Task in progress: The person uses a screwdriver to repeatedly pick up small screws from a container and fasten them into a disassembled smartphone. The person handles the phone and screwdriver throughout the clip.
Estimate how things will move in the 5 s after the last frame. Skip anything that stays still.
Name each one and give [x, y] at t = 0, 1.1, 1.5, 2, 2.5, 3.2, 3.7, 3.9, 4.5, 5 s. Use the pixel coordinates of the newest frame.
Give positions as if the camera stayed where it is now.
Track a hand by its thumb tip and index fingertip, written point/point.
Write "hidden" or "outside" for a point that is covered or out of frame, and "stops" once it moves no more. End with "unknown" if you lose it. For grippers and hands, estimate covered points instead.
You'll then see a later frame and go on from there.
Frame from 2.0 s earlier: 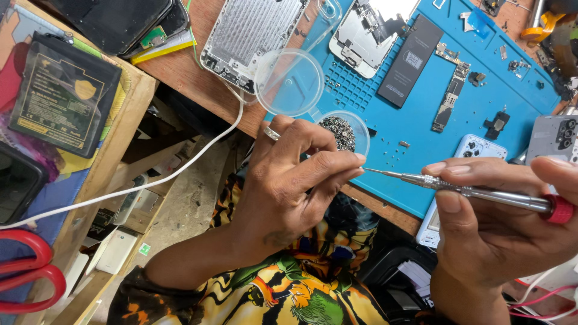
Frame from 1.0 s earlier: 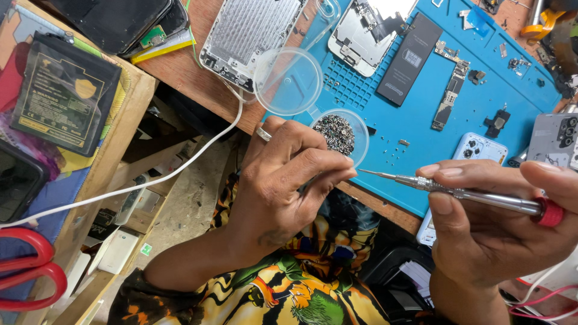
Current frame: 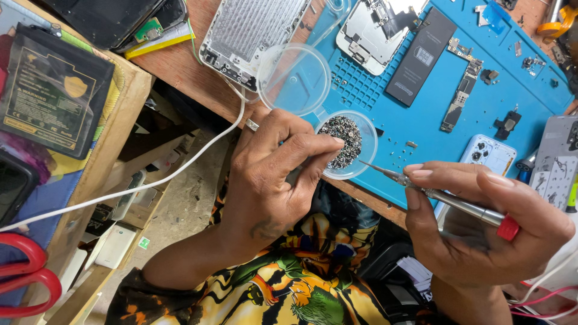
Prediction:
silver precision screwdriver with red cap: [443, 197] [433, 200] [419, 202] [413, 194] [446, 195] [458, 200] [446, 192] [464, 197] [463, 211] [486, 252]
left hand: [331, 156]/[334, 140] [335, 159]/[334, 144] [330, 156]/[335, 142] [329, 158]/[333, 141] [345, 181]/[349, 154] [348, 181]/[345, 159] [331, 193]/[342, 180] [333, 178]/[349, 164] [337, 180]/[354, 166] [365, 214]/[377, 204]
right hand: [417, 188]/[493, 172] [403, 191]/[483, 171] [389, 188]/[459, 181] [382, 181]/[449, 168] [423, 184]/[511, 174] [438, 189]/[531, 177] [424, 185]/[511, 177] [442, 190]/[544, 179] [439, 200]/[539, 194] [463, 235]/[575, 241]

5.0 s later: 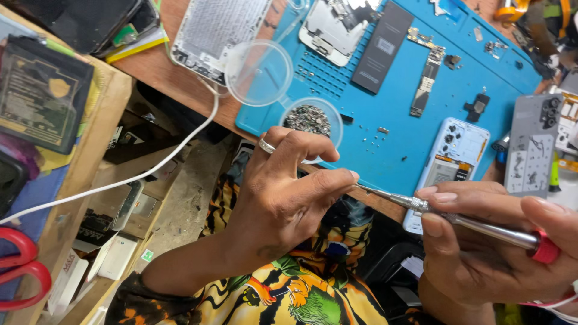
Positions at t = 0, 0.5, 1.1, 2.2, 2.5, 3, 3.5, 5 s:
silver precision screwdriver with red cap: [461, 219] [522, 267] [543, 197] [532, 179] [533, 172] [532, 178] [531, 177] [539, 245]
left hand: [342, 191]/[349, 178] [420, 226]/[434, 207] [423, 222]/[431, 202] [421, 221]/[427, 198] [422, 222]/[428, 199] [421, 223]/[428, 198] [425, 220]/[431, 202] [408, 200]/[416, 187]
right hand: [440, 206]/[540, 199] [495, 254]/outside [503, 187]/outside [500, 169]/[542, 160] [503, 164]/[552, 157] [494, 173]/[550, 168] [509, 170]/[563, 164] [506, 231]/[568, 217]

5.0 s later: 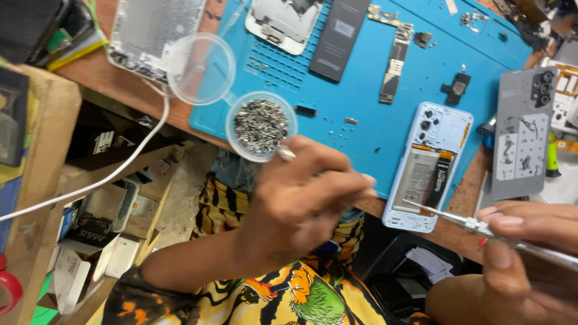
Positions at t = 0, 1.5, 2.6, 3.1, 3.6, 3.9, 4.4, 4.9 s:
silver precision screwdriver with red cap: [506, 239] [360, 167] [411, 165] [412, 219] [416, 233] [436, 241] [504, 246] [519, 189]
left hand: [360, 196]/[364, 183] [265, 139]/[265, 121] [284, 160]/[267, 139] [273, 216]/[261, 199] [291, 218]/[274, 204] [319, 223]/[302, 206] [405, 229]/[387, 198] [393, 228]/[394, 207]
right hand: [473, 224]/[536, 207] [350, 163]/[396, 142] [402, 168]/[474, 134] [405, 219]/[477, 184] [398, 223]/[494, 198] [422, 232]/[518, 218] [498, 246]/[568, 239] [494, 186]/[564, 185]

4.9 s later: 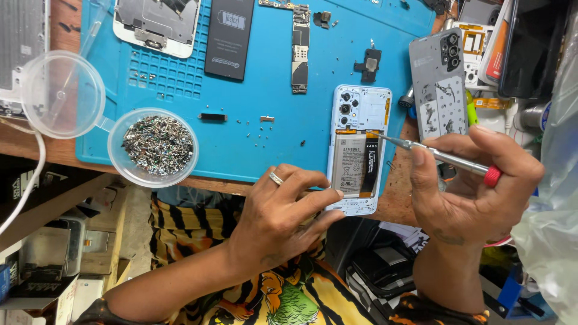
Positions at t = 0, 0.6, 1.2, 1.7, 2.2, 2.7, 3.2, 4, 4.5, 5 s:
silver precision screwdriver with red cap: [443, 156] [423, 148] [409, 138] [412, 143] [430, 147] [410, 232] [305, 173] [246, 150] [242, 147] [305, 155]
left hand: [337, 217]/[333, 196] [329, 227]/[337, 195] [329, 226]/[334, 198] [328, 225]/[333, 196] [338, 225]/[333, 199] [302, 230]/[291, 215] [185, 176]/[168, 146] [188, 170]/[147, 166] [185, 170]/[146, 168] [184, 169]/[167, 148]
right hand: [422, 157]/[478, 145] [402, 144]/[451, 129] [391, 135]/[426, 111] [386, 141]/[428, 122] [414, 151]/[463, 125] [390, 221]/[405, 209] [286, 163]/[331, 147] [231, 145]/[251, 113] [236, 145]/[243, 103] [292, 153]/[341, 108]

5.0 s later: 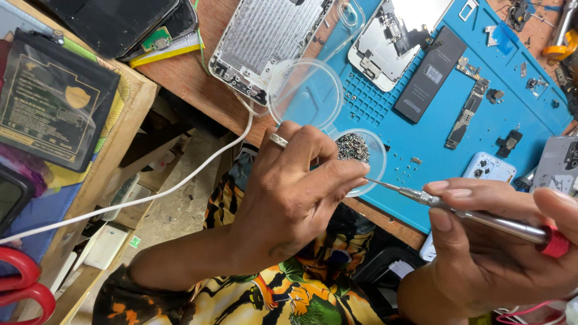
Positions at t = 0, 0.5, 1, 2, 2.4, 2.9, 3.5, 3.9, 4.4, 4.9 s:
silver precision screwdriver with red cap: [470, 215] [481, 223] [486, 240] [534, 303] [560, 320] [552, 251] [544, 237] [544, 229] [542, 227] [538, 227]
left hand: [356, 187]/[362, 168] [368, 200]/[371, 176] [373, 211]/[382, 196] [426, 262]/[442, 258] [461, 265]/[481, 248] [431, 256]/[446, 238] [428, 257]/[443, 238] [426, 257]/[440, 241] stops
right hand: [445, 205]/[544, 196] [455, 208]/[552, 201] [461, 231]/[566, 230] [511, 296]/outside [517, 298]/outside [511, 233]/outside [505, 223]/outside [525, 215]/[577, 215] [511, 215]/[569, 223] [505, 216]/[563, 226]

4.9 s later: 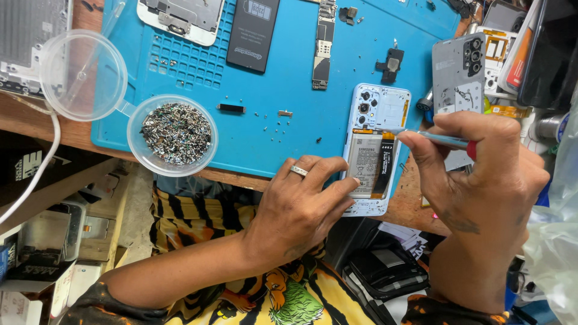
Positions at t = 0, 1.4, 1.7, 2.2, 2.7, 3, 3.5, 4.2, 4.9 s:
right hand: [401, 137]/[452, 128] [407, 138]/[452, 132] [408, 136]/[452, 132] [406, 137]/[448, 124] [411, 132]/[452, 134] [417, 134]/[459, 137] [412, 136]/[453, 133] stops

